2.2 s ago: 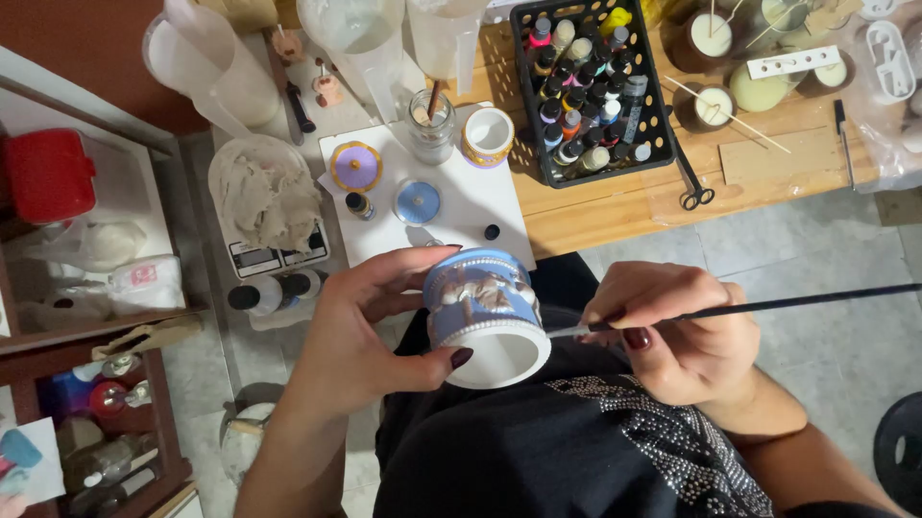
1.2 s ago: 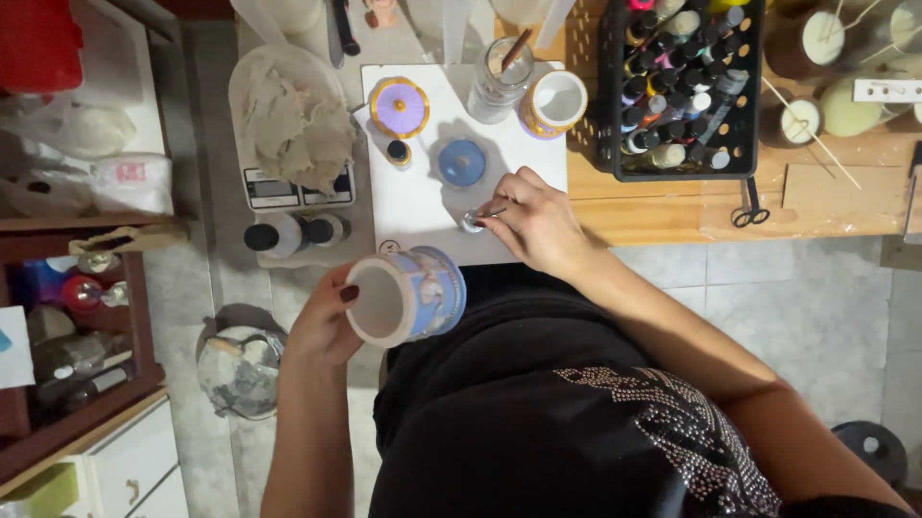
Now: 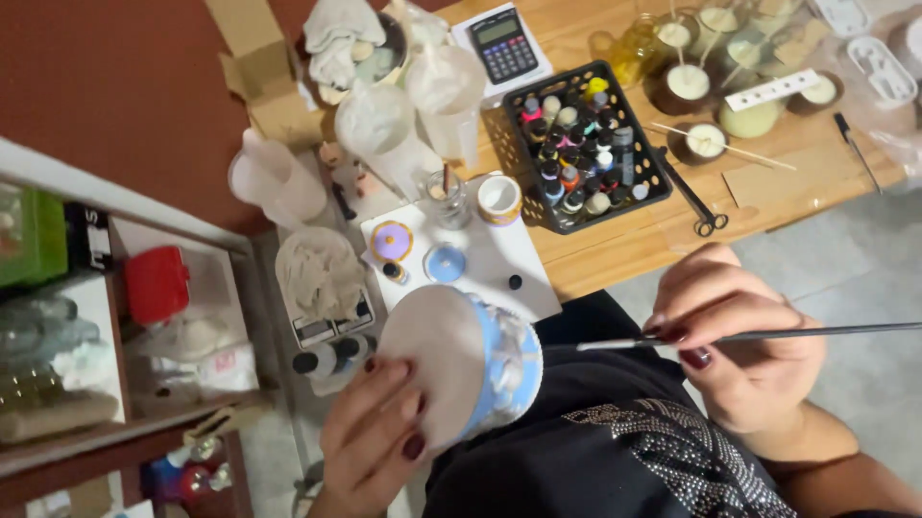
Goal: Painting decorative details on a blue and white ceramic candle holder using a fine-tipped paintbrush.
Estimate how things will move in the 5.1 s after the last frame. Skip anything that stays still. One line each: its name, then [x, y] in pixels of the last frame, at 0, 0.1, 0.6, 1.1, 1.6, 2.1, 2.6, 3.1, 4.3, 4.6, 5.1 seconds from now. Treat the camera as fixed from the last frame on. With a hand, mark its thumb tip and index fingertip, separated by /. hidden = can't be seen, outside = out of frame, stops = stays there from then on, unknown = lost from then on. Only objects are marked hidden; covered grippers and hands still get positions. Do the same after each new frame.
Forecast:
blue and white ceramic candle holder: [461, 366] [462, 369] [465, 368] [469, 376] [469, 385] [472, 389] [473, 391] [470, 391] [489, 337] stops
fine-tipped black paintbrush: [749, 335] [752, 352] [747, 394] [747, 398] [748, 392] [750, 388] [750, 400] [743, 399] [691, 314] [688, 318] [686, 321]
left hand: [429, 441]/[415, 435] [444, 436]/[409, 439] [423, 440]/[416, 441] [431, 449]/[430, 450] [444, 456]/[447, 466] [449, 455]/[454, 473] [452, 455]/[451, 473] [450, 451]/[452, 469] [485, 396]/[420, 316] stops
right hand: [695, 340]/[690, 336] [683, 359]/[683, 355] [662, 385]/[672, 388] [663, 389]/[671, 392] [665, 391]/[671, 390] [662, 385]/[676, 389] [665, 393]/[677, 400] [657, 404]/[668, 406] [645, 334]/[646, 331] [636, 331]/[643, 328] [629, 332]/[635, 335]

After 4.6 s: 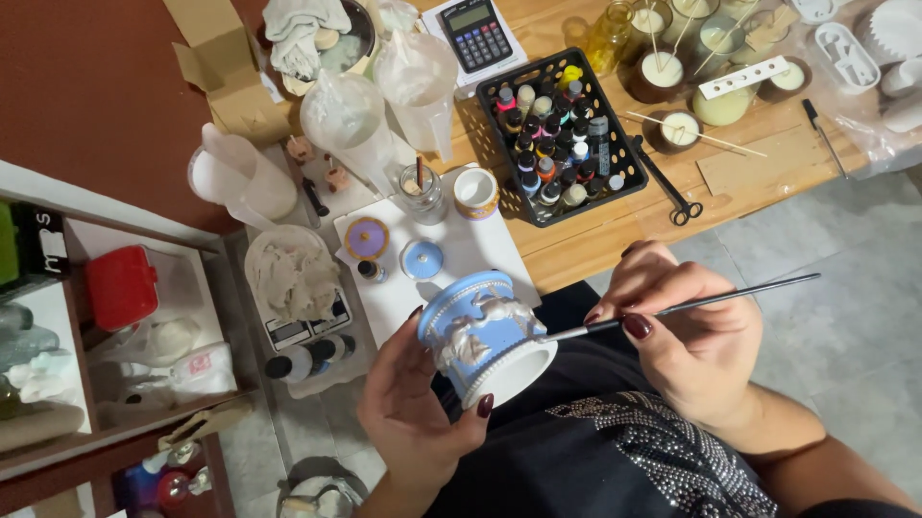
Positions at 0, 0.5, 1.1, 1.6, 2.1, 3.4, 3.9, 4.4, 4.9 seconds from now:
fine-tipped black paintbrush: [683, 307] [681, 310] [679, 314] [682, 315] [682, 318] [663, 414] [670, 430] stops
left hand: [484, 397]/[414, 318] [481, 396]/[410, 317] [478, 396]/[408, 317] [479, 397]/[412, 318] [480, 396]/[412, 316] [463, 307]/[486, 305] [463, 307]/[487, 303] [463, 307]/[487, 301] [460, 298]/[488, 290]
right hand: [631, 321]/[638, 318] [624, 322]/[631, 325] [623, 324]/[629, 327] [623, 327]/[630, 327] [623, 324]/[629, 327] [586, 395]/[603, 375] [574, 398]/[586, 387] stops

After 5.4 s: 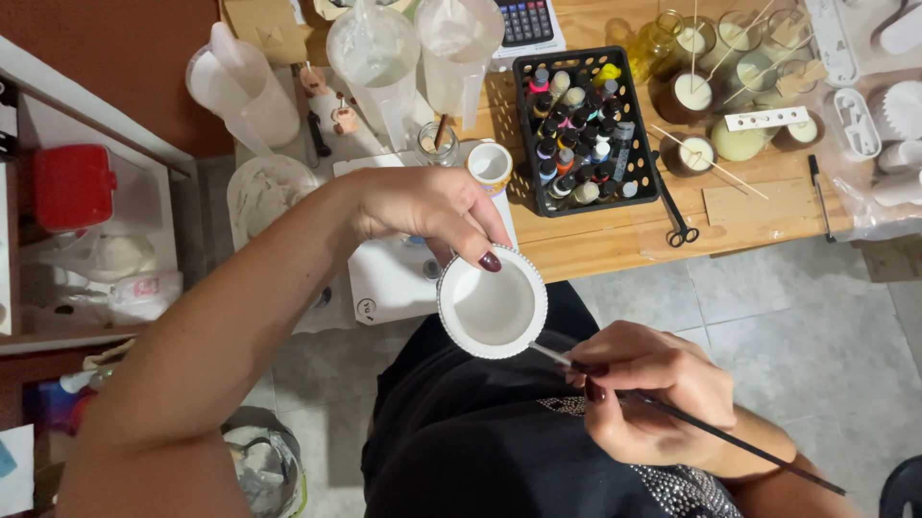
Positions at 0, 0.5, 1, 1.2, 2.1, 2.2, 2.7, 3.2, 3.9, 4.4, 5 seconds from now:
blue and white ceramic candle holder: [491, 299] [496, 294] [497, 287] [480, 285] [419, 328] [407, 323] [375, 316] [380, 319] [490, 261] [534, 280] [513, 284]
fine-tipped black paintbrush: [687, 419] [685, 414] [682, 408] [769, 375] [527, 252] [532, 250] [451, 276] [430, 284] [584, 245] [629, 235] [818, 382]
left hand: [484, 257]/[505, 258] [489, 255]/[508, 258] [490, 247]/[508, 252] [453, 244]/[486, 240] [367, 320]/[397, 304] [356, 318]/[387, 300] [329, 331]/[338, 327] [345, 341]/[346, 312] [476, 313]/[433, 226] [536, 335]/[503, 219] [527, 367]/[474, 298]
right hand: [592, 376]/[612, 364] [590, 375]/[609, 364] [592, 366]/[612, 354] [693, 346]/[709, 332] [513, 261]/[507, 258] [519, 258]/[512, 255] [441, 285]/[439, 279] [430, 293]/[429, 282] [532, 299]/[557, 186] [586, 337]/[626, 209] [745, 359]/[796, 337]

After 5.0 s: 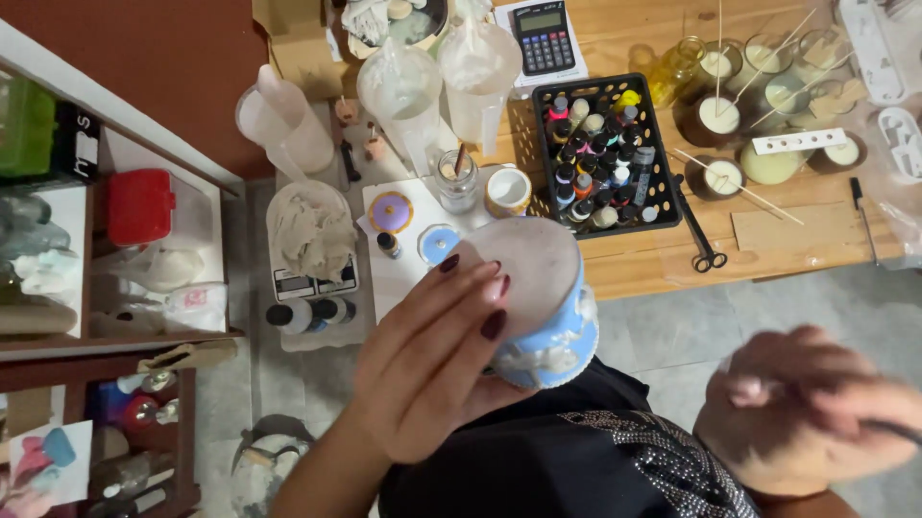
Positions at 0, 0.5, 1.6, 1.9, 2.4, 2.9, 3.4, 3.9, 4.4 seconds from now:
fine-tipped black paintbrush: [850, 414] [739, 462] [710, 458] [711, 456] [713, 459] [734, 458] [746, 452] [734, 456] [745, 440]
left hand: [540, 383]/[489, 314] [539, 372]/[564, 371] [535, 371]/[568, 367] [537, 371]/[570, 367] [538, 374]/[570, 375] [534, 383]/[575, 373] [540, 383]/[581, 374] [540, 379]/[584, 374] [530, 373]/[576, 372]
right hand: [770, 386]/[827, 366] [704, 444]/[731, 422] [640, 413]/[662, 410] [649, 410]/[668, 405] [652, 407]/[668, 403] [658, 402]/[679, 401] [662, 401]/[682, 400] [656, 402]/[678, 397] [672, 391]/[683, 391]

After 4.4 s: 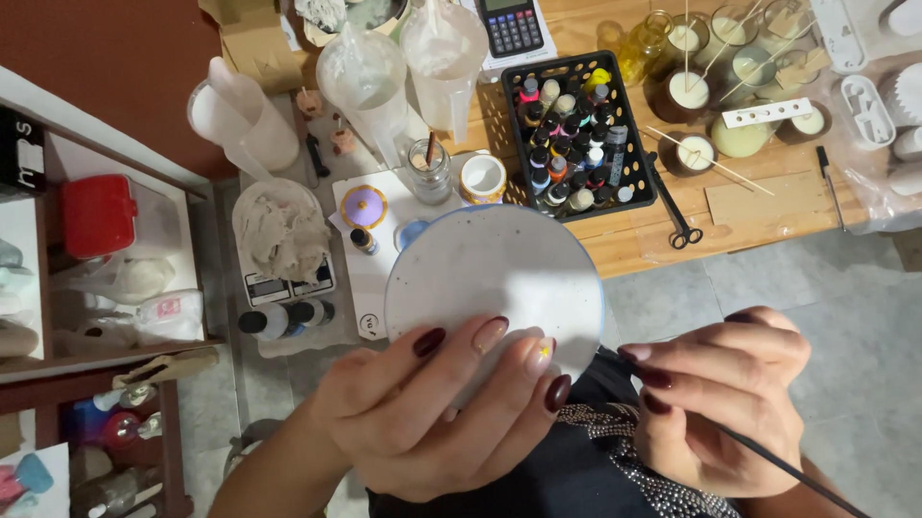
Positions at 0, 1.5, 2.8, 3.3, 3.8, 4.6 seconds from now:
blue and white ceramic candle holder: [494, 302] [492, 299] [492, 278] [492, 277] [494, 279] [523, 340]
fine-tipped black paintbrush: [716, 426] [753, 436] [629, 304] [652, 326] [665, 379] [767, 315]
left hand: [493, 374]/[539, 371] [496, 375]/[523, 384] [526, 330]/[420, 255] [528, 325]/[422, 253] [527, 323]/[422, 257] [521, 373]/[505, 267]
right hand: [643, 380]/[653, 380] [647, 395]/[647, 382] [633, 311]/[632, 312] [640, 338]/[649, 327] [634, 361]/[660, 365] [743, 336]/[728, 318]

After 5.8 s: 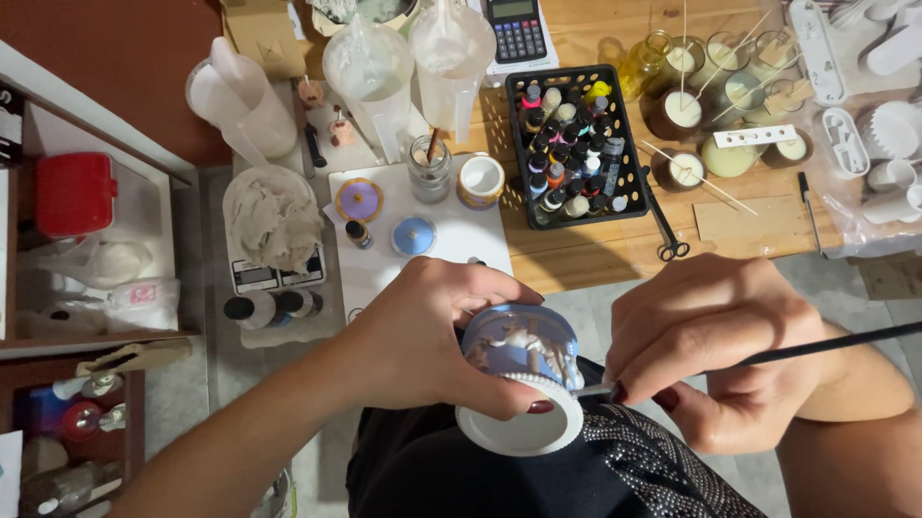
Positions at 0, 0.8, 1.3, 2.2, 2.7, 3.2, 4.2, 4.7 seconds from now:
fine-tipped black paintbrush: [756, 358] [748, 370] [745, 369] [747, 378] [749, 386] [751, 397] [754, 411] [750, 427]
right hand: [662, 378]/[630, 394] [659, 384]/[626, 396] [655, 384]/[622, 395] [659, 388]/[627, 399] [664, 391]/[630, 397] [665, 398]/[632, 404] [664, 404]/[628, 414] [654, 411]/[622, 418]

